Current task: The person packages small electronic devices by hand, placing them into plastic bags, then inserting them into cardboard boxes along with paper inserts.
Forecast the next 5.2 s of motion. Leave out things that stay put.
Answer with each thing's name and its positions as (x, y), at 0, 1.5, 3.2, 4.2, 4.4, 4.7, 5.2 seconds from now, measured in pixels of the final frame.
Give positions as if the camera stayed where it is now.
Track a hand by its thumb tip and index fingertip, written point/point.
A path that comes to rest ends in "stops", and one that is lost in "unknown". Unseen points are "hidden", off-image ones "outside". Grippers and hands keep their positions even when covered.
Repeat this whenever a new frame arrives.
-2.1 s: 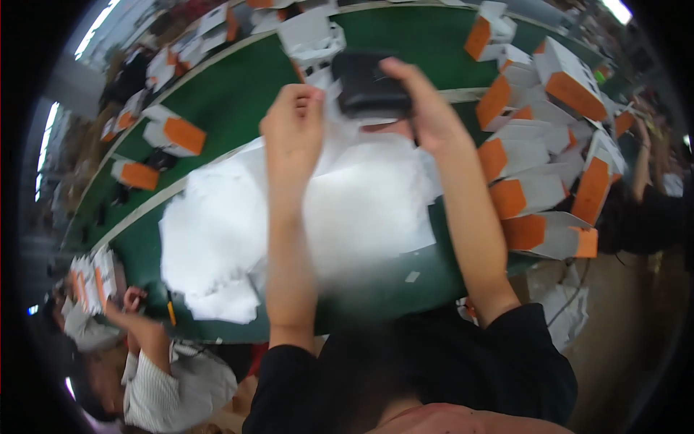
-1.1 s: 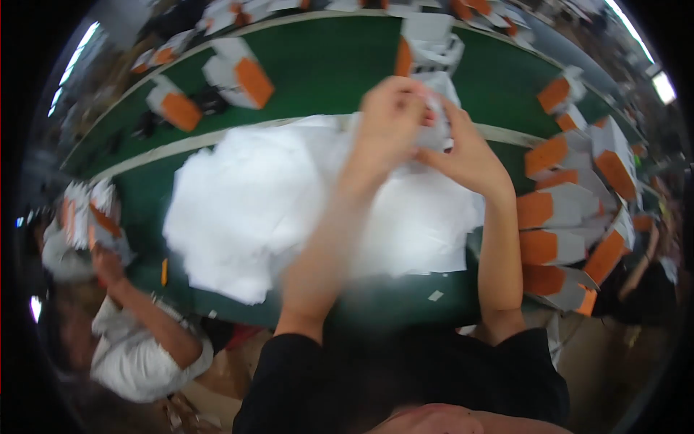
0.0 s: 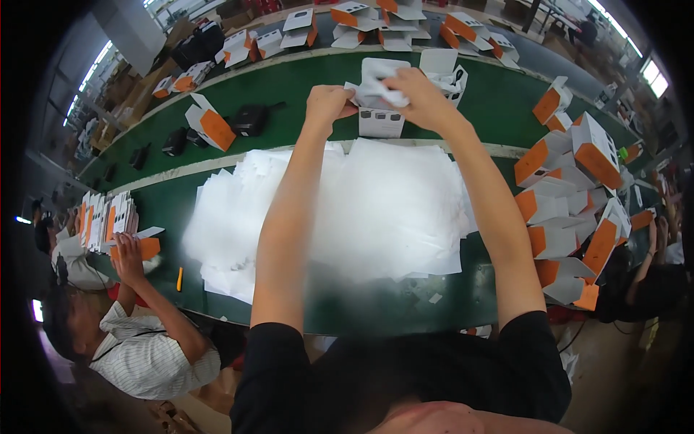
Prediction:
white plastic bag: (382, 87) (458, 81) stops
white and orange cardboard box: (382, 111) (453, 96) stops
black device with orange buttons: (249, 119) (249, 119) (249, 119) (249, 119) (249, 119) (249, 119) (369, 89)
white plastic bag: hidden hidden hidden hidden hidden (396, 200) (375, 141)
left hand: (354, 92)/(358, 96) (394, 216)/(395, 198) (403, 205)/(401, 189) (406, 204)/(397, 198) (421, 199)/(407, 197) (404, 190)/(396, 189) (378, 140)/(366, 137)
right hand: (386, 107)/(384, 83) (609, 66)/(601, 57) unknown

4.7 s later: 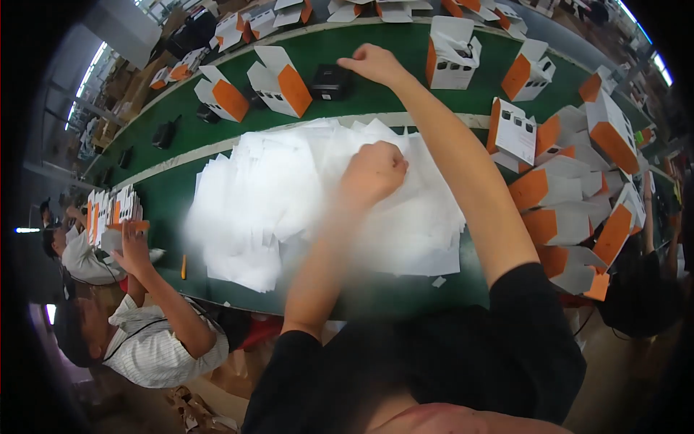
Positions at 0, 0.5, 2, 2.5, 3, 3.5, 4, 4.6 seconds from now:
black device with orange buttons: (331, 81) (356, 65) (394, 130) hidden hidden hidden hidden hidden
white plastic bag: (390, 179) (357, 115) (385, 123) (409, 86) (348, 50) (469, 55) stops
white and orange cardboard box: (280, 84) (280, 84) (280, 84) (280, 84) (361, 82) (397, 66) (465, 58) (465, 58)
black device with orange buttons: (258, 100) (258, 100) (258, 100) (258, 100) (258, 100) (258, 100) (327, 81) (446, 84)
left hand: (399, 168)/(392, 167) (367, 117)/(356, 114) (377, 89)/(377, 86) (297, 43)/(293, 46) (333, 69)/(336, 75) (405, 89)/(396, 87) (405, 156)/(394, 138) (402, 177)/(389, 177)
right hand: (338, 68)/(352, 61) (353, 83)/(366, 55) (400, 128)/(421, 125) (414, 98)/(432, 59) (365, 63)/(361, 36) (399, 29)/(395, 14) (317, 85)/(332, 72) (435, 60)/(438, 42)

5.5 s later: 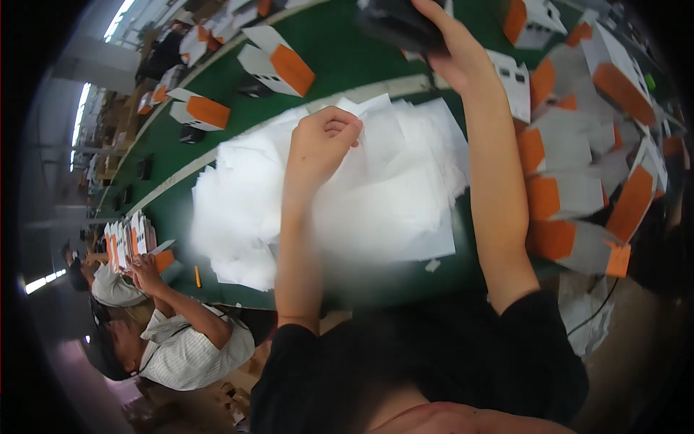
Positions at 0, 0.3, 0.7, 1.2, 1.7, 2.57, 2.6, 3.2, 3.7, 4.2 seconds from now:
black device with orange buttons: (399, 22) (348, 71) (316, 67) hidden hidden hidden hidden hidden hidden hidden
white plastic bag: (369, 130) (323, 81) (333, 82) (362, 94) (296, 16) (362, 21) (365, 20) (380, 18) (395, 1) outside
white and orange cardboard box: (276, 63) (276, 63) (276, 63) (276, 63) (336, 58) (385, 41) (386, 43) (400, 43) (402, 31) (410, 45)
left hand: (359, 129)/(357, 132) (321, 78)/(319, 81) (324, 74)/(324, 75) (335, 62)/(341, 62) (285, 38)/(281, 42) (342, 29)/(343, 34) (342, 29)/(343, 34) (355, 30)/(356, 32) (359, 13)/(359, 22) (397, 58)/(378, 30)
right hand: (411, 4)/(396, 4) (364, 60)/(365, 63) (354, 49)/(351, 45) (347, 109)/(353, 56) (293, 18)/outside (366, 29)/(347, 9) (367, 29)/(347, 10) (388, 30)/(367, 19) (397, 22)/outside (401, 3)/outside

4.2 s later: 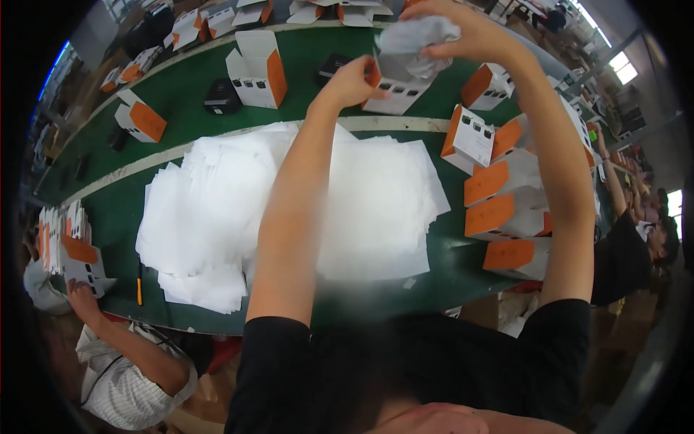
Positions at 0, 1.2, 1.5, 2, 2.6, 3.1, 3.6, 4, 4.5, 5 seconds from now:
white plastic bag: (416, 43) (531, 89) stops
white and orange cardboard box: (397, 87) (528, 95) stops
black device with orange buttons: (333, 71) (333, 71) (384, 82) (498, 121) (542, 126) (498, 114) (635, 156) (589, 126) (484, 121) (425, 130)
white plastic bag: hidden hidden hidden (364, 176) (341, 123) (342, 104) (359, 84) (364, 90) (362, 155) (367, 161)
left hand: (391, 96)/(378, 67) (399, 157)/(391, 147) (380, 180)/(365, 170) (373, 182)/(355, 176) (339, 120)/(330, 119) (330, 89)/(324, 91) (361, 121)/(350, 120) (380, 132)/(366, 130) (344, 108)/(344, 125) (343, 130)/(347, 149)
right hand: (427, 53)/(406, 17) (357, 62)/(361, 57) (339, 74)/(353, 82) (357, 99)/(359, 79) (417, 84)/(391, 95) (391, 97)/(387, 98) (411, 85)/(388, 89) (376, 95)/(389, 88) (376, 114)/(369, 109) (383, 132)/(385, 149)

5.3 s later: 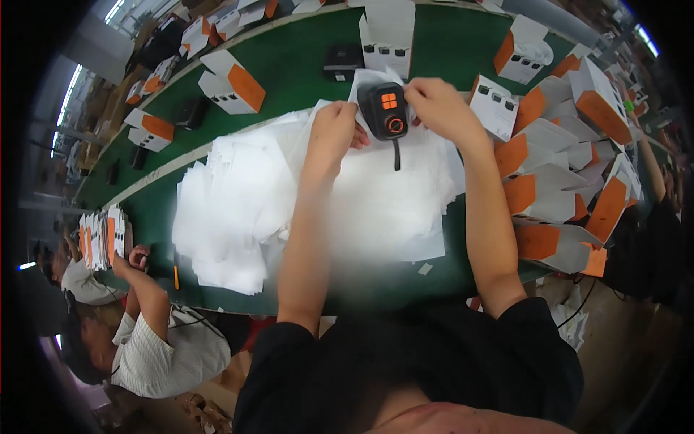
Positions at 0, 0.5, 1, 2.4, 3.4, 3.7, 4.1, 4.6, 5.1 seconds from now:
white plastic bag: (371, 92) (390, 128) (394, 132) outside (467, 31) hidden hidden hidden hidden
white and orange cardboard box: (386, 40) (386, 40) (386, 40) (386, 40) (475, 58) (472, 52) (491, 47) stops
black device with orange buttons: (343, 62) (343, 62) (343, 62) (343, 62) (343, 62) (381, 57) (420, 54) (411, 37) (420, 86)
left hand: (352, 101)/(362, 117) (358, 97)/(359, 109) (377, 122)/(361, 113) outside (449, 40)/(450, 43) (445, 30)/(448, 36) (393, 168)/(378, 143) (381, 156)/(371, 144) (357, 96)/(354, 91)
right hand: (406, 89)/(408, 100) (406, 85)/(411, 88) (397, 69)/(416, 104) (458, 15)/(468, 8) (490, 49)/(471, 31) (486, 65)/(477, 56) (417, 47)/(409, 35) (417, 24)/outside (412, 62)/(391, 71)

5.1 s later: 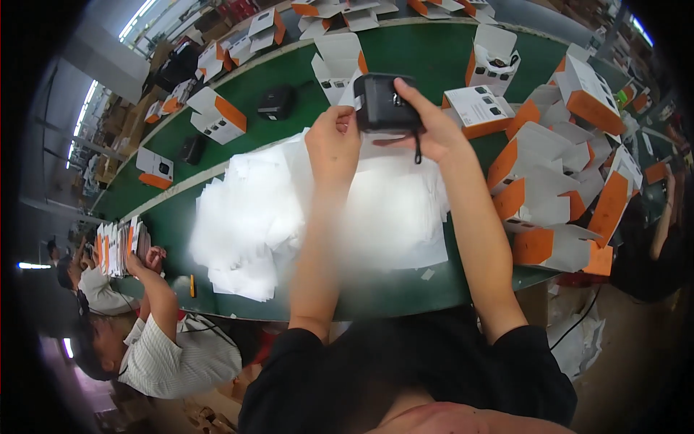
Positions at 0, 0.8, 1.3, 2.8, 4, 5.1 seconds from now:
black device with orange buttons: (387, 103) (360, 104) (351, 114) hidden hidden hidden
white plastic bag: (352, 114) (343, 107) (346, 124) hidden (385, 56) (385, 56)
black device with orange buttons: (275, 102) (275, 102) (275, 102) (275, 102) (344, 111) (331, 119)
left hand: (355, 118)/(352, 114) (342, 103)/(340, 107) (322, 100)/(328, 101) (387, 162)/(378, 151) (331, 114)/(329, 112) (310, 94)/(323, 94)
right hand: (399, 83)/(384, 93) (363, 87)/(364, 98) (373, 140)/(373, 103) (309, 58)/(300, 52) (380, 83)/(367, 95) (351, 124)/(363, 104)

